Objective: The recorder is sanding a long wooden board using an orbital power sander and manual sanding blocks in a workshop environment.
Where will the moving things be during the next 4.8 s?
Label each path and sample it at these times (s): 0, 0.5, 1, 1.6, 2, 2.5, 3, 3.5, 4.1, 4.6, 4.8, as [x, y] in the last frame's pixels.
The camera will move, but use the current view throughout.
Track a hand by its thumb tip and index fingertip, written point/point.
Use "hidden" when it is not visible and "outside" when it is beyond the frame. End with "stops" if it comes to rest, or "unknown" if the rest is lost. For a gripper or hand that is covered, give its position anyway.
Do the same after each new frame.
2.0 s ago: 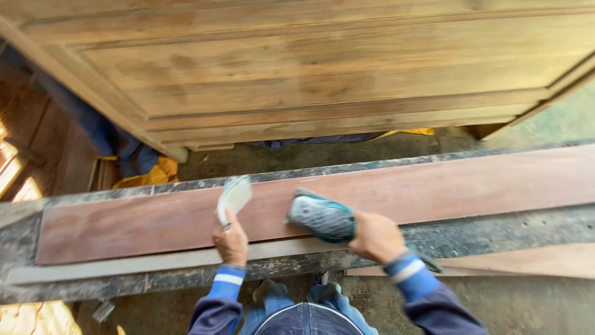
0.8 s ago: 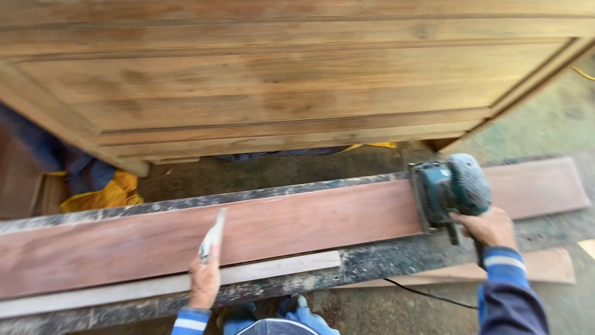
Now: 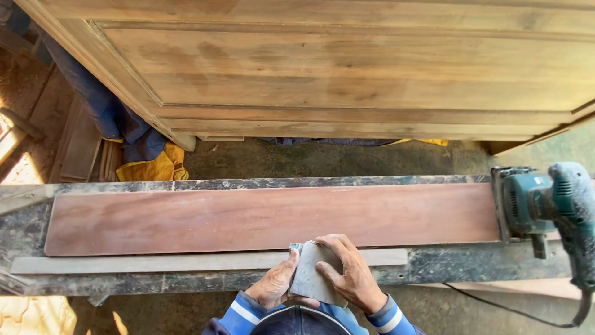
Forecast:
blue-gray folded sandpaper: [297, 256] [255, 246] [256, 230] [252, 232] [246, 238] [294, 225] [334, 226] [420, 214] [454, 200] [429, 200] [436, 196]
light gray sandpaper square: [318, 273] [300, 272] [357, 235] [411, 241] [450, 241] [453, 229] [472, 232] [474, 231] [487, 234] stops
left hand: [292, 248]/[320, 257] [240, 235]/[263, 239] [243, 249]/[261, 225] [251, 252]/[261, 228] [249, 246]/[254, 235] [296, 234]/[303, 225] [325, 236]/[343, 225] [405, 226]/[431, 212] [442, 212]/[468, 197] [419, 207]/[442, 193] [425, 205]/[446, 191]
right hand: [320, 265]/[318, 241] [306, 266]/[318, 250] [350, 251]/[355, 234] [398, 243]/[402, 232] [421, 234]/[426, 226] [438, 230]/[445, 215] [451, 229]/[466, 219] [454, 229]/[469, 220] [481, 237]/[485, 228] stops

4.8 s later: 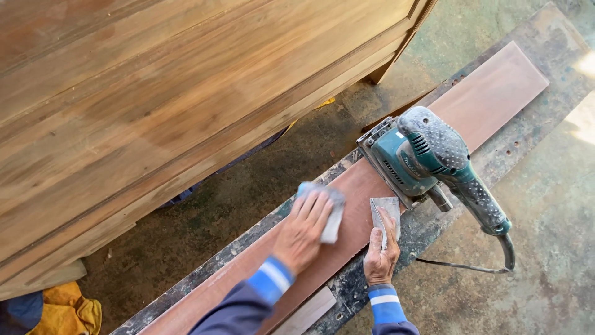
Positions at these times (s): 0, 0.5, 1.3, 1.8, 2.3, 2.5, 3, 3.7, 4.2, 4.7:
blue-gray folded sandpaper: [321, 210] [327, 201] [307, 240] [333, 212] [323, 262] [338, 253] [346, 232] [313, 219] [292, 232] [282, 262]
left hand: [317, 225]/[326, 200] [322, 215]/[331, 191] [302, 253]/[313, 228] [328, 233]/[340, 205] [316, 283]/[331, 256] [327, 273]/[346, 247] [336, 256]/[349, 229] [308, 234]/[316, 212] [290, 245]/[296, 221] [280, 274]/[286, 251]
right hand: [379, 228]/[380, 210] [379, 228]/[379, 210] [374, 229]/[375, 211] [373, 229]/[373, 212] [372, 228]/[372, 211] [373, 229]/[373, 212] [371, 228]/[372, 211] [368, 230]/[370, 213] stops

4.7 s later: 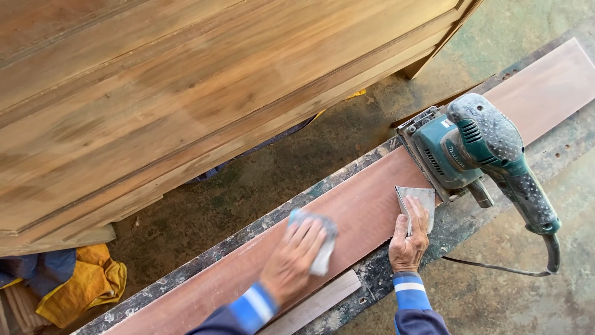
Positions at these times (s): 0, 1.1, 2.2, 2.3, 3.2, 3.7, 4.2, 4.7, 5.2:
blue-gray folded sandpaper: [313, 239] [290, 279] [207, 312] [209, 313] [330, 236] [352, 218] [352, 201] [334, 258] [252, 315]
light gray sandpaper square: [416, 208] [416, 205] [361, 203] [390, 187] [406, 210] [405, 210] [412, 210] [413, 211] [358, 236]
left hand: [310, 251]/[319, 229] [283, 296]/[298, 271] [211, 331]/[213, 311] [213, 329]/[214, 313] [322, 257]/[337, 232] [343, 238]/[359, 215] [345, 218]/[360, 191] [322, 277]/[341, 249] [237, 334]/[260, 307]
right hand: [402, 215]/[404, 199] [401, 214]/[404, 197] [355, 221]/[354, 197] [372, 196]/[375, 177] [389, 220]/[395, 202] [387, 219]/[395, 200] [398, 221]/[401, 203] [403, 221]/[404, 202] [344, 249]/[350, 226]

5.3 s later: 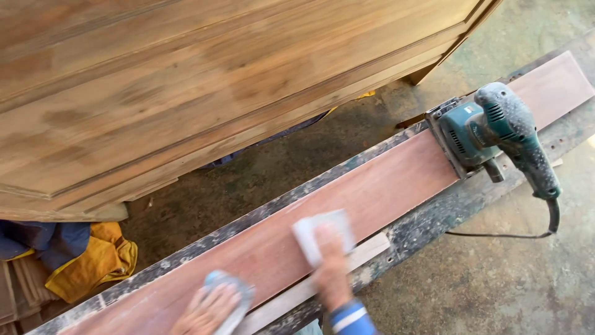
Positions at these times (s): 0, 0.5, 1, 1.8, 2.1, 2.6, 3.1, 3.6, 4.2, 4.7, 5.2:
blue-gray folded sandpaper: [229, 300] [222, 307] [291, 272] [315, 266] [378, 218] [343, 226] [281, 271] [299, 259] [225, 295] [286, 242] [354, 209]
light gray sandpaper square: [324, 235] [374, 238] [383, 242] [407, 257] [419, 270] [423, 285] [427, 291] [424, 258] [370, 217] [392, 208] [390, 207]
left hand: [222, 316]/[235, 295] [214, 320]/[228, 302] [277, 283]/[296, 263] [300, 280]/[321, 260] [364, 233]/[383, 216] [337, 235]/[350, 217] [270, 284]/[289, 261] [296, 273]/[306, 250] [222, 309]/[231, 290] [281, 256]/[291, 233] [350, 223]/[360, 202]
right hand: [324, 260]/[319, 229] [353, 248]/[357, 231] [383, 250]/[379, 240] [419, 267]/[417, 249] [433, 286]/[433, 269] [442, 298]/[445, 281] [444, 302]/[445, 283] [437, 272]/[436, 259] [364, 230]/[362, 213] [376, 215]/[384, 200] [374, 215]/[380, 200]

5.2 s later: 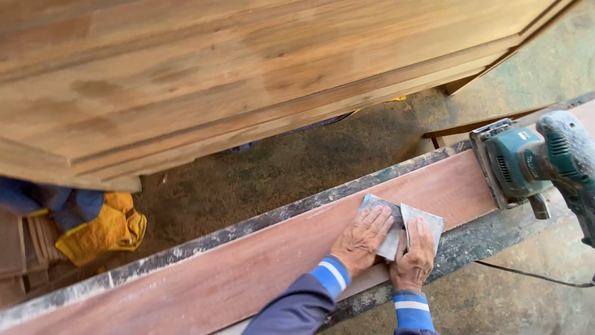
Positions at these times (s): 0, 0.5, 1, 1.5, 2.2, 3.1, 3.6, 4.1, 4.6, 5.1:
blue-gray folded sandpaper: [382, 223] [138, 309] [143, 302] [214, 260] [179, 274] [244, 258] [391, 183] [187, 304] [207, 307] [161, 331]
light gray sandpaper square: [422, 227] [353, 224] [371, 216] [344, 253] [328, 263] [367, 267] [379, 260] [385, 261] [329, 282] [305, 292]
left hand: [376, 237]/[390, 216] [144, 329]/[147, 295] [154, 318]/[151, 287] [211, 275]/[221, 252] [183, 285]/[188, 265] [237, 275]/[260, 249] [381, 201]/[399, 183] [186, 329]/[199, 297] [209, 332]/[218, 305] outside/[169, 331]
right hand: [403, 232]/[412, 217] [339, 240]/[337, 215] [353, 218]/[353, 201] [324, 256]/[333, 237] [310, 268]/[319, 249] [348, 270]/[359, 251] [368, 266]/[374, 248] [368, 263]/[379, 246] [308, 285]/[318, 267] [298, 301]/[298, 280]

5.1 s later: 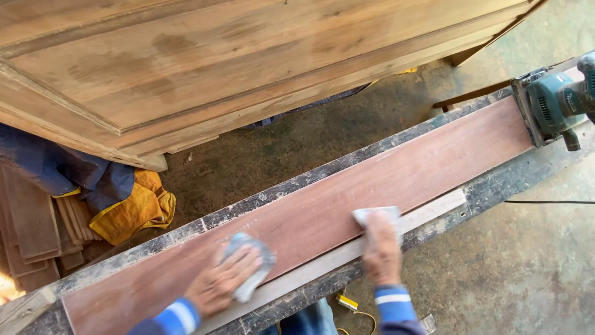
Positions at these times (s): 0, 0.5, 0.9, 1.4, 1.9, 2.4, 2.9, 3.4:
blue-gray folded sandpaper: [249, 263] [316, 241] [384, 210] [378, 211] [337, 231] [360, 217] [377, 210] [178, 290]
light gray sandpaper square: [377, 223] [420, 207] [420, 207] [445, 204] [444, 203] [447, 204] [442, 202] [242, 257]
left hand: [242, 275]/[259, 261] [310, 255]/[327, 238] [373, 223]/[390, 207] [369, 222]/[386, 206] [331, 244]/[345, 224] [352, 229]/[368, 213] [366, 230]/[379, 209] [172, 313]/[182, 286]
right hand: [370, 232]/[370, 213] [405, 210]/[410, 196] [405, 210]/[412, 195] [429, 205]/[436, 192] [429, 206]/[434, 193] [431, 206]/[437, 193] [426, 206]/[433, 191] [253, 284]/[229, 252]

